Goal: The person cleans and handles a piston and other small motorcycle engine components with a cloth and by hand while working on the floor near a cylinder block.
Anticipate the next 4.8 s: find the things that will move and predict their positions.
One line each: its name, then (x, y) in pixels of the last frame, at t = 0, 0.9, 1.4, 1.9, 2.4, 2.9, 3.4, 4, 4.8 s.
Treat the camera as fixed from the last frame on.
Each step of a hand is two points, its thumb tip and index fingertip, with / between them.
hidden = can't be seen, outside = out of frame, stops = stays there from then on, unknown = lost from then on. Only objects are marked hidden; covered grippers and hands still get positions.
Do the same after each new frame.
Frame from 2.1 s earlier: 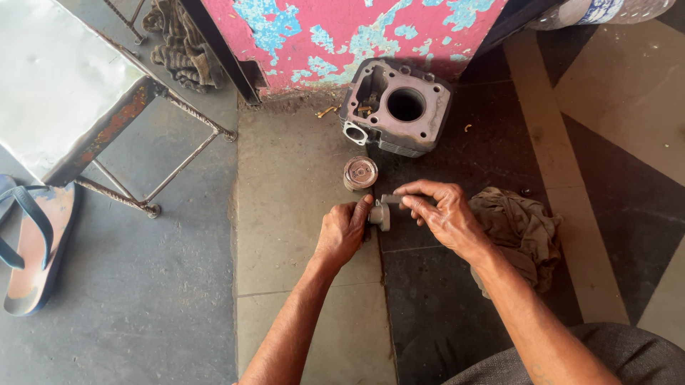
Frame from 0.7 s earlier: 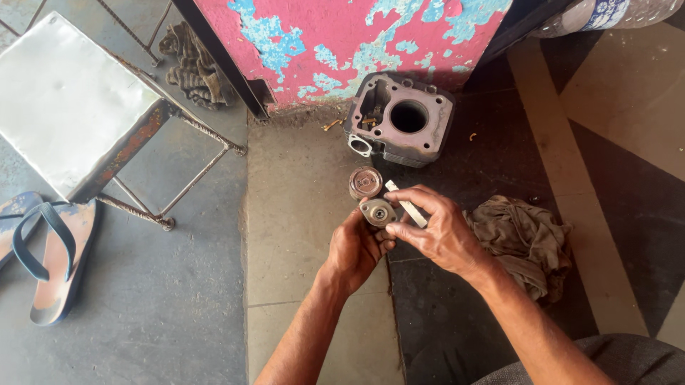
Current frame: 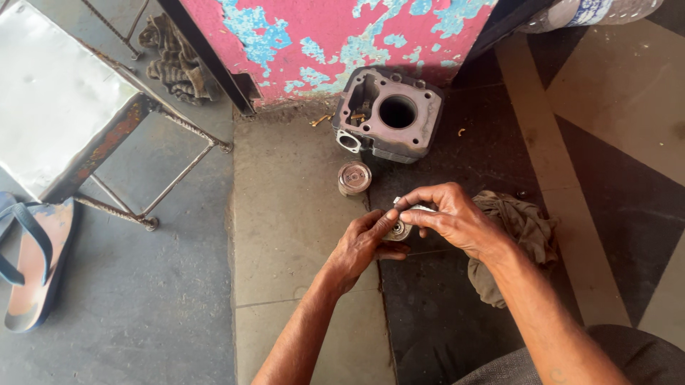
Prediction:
metal chain tensioner with oval flange: (397, 228) (377, 210) stops
thin metal scraper blade: (415, 206) (394, 204) (394, 205) (392, 211) (391, 210) (391, 210) (393, 209) stops
left hand: (393, 210)/(403, 220) (365, 199)/(383, 199) (364, 198)/(382, 201) (363, 198)/(381, 201) (365, 198)/(383, 202) (364, 198)/(382, 201) (365, 198)/(381, 199) stops
right hand: (402, 217)/(397, 210) (400, 207)/(393, 196) (399, 208)/(392, 197) (399, 210)/(391, 199) (401, 212)/(393, 201) (401, 211)/(393, 200) (402, 210)/(393, 201) (403, 207)/(393, 199) (406, 208)/(398, 201)

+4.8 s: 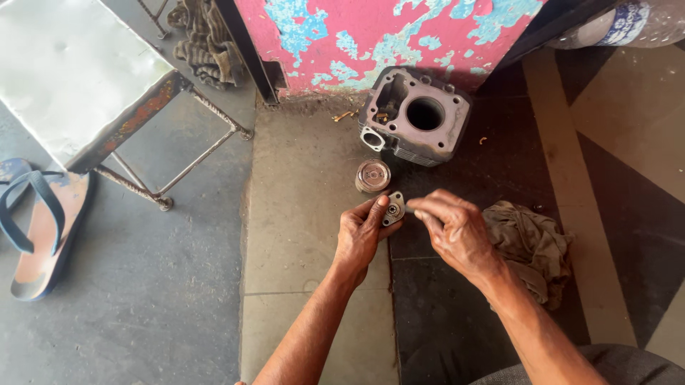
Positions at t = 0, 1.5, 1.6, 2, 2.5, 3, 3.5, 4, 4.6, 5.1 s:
left hand: (383, 197)/(392, 193) (380, 195)/(398, 198) (381, 195)/(397, 200) (377, 195)/(381, 200) (382, 194)/(396, 194) (383, 192)/(400, 205) (386, 194)/(402, 206) stops
right hand: (420, 209)/(413, 201) (409, 220)/(407, 212) (409, 222)/(407, 213) (406, 214)/(404, 208) (423, 211)/(416, 202) (418, 212)/(412, 202) stops

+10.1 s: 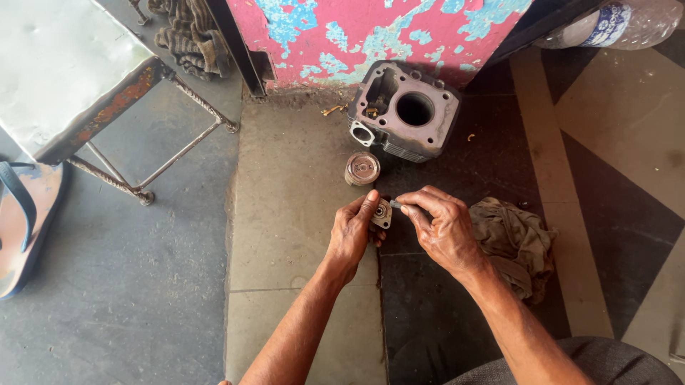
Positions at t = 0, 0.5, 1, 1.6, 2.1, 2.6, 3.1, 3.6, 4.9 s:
left hand: (373, 191)/(388, 209) (376, 191)/(388, 212) (377, 193)/(388, 210) (374, 190)/(389, 210) (365, 191)/(388, 206) (391, 209)/(395, 201) (388, 207)/(391, 196) (387, 208)/(390, 197) (381, 203)/(391, 200)

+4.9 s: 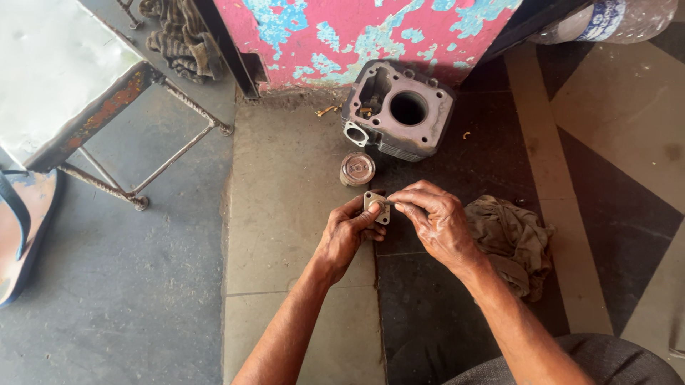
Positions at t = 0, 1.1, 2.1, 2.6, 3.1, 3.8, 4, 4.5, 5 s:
thin metal scraper blade: (393, 203) (390, 205) (379, 218) (393, 204) (394, 205) (391, 200) stops
left hand: (377, 203)/(388, 200) (373, 203)/(385, 204) (369, 200)/(381, 202) (357, 193)/(368, 193) (355, 197)/(371, 198) (359, 190)/(378, 195) (359, 189)/(374, 196) (348, 184)/(374, 205) (355, 187)/(376, 212)
right hand: (398, 206)/(391, 197) (396, 204)/(388, 197) (388, 217)/(381, 211) (391, 204)/(389, 198) (391, 204)/(389, 201) (392, 200)/(391, 197) (391, 201)/(389, 196) (388, 205)/(386, 198) (388, 205)/(385, 201)

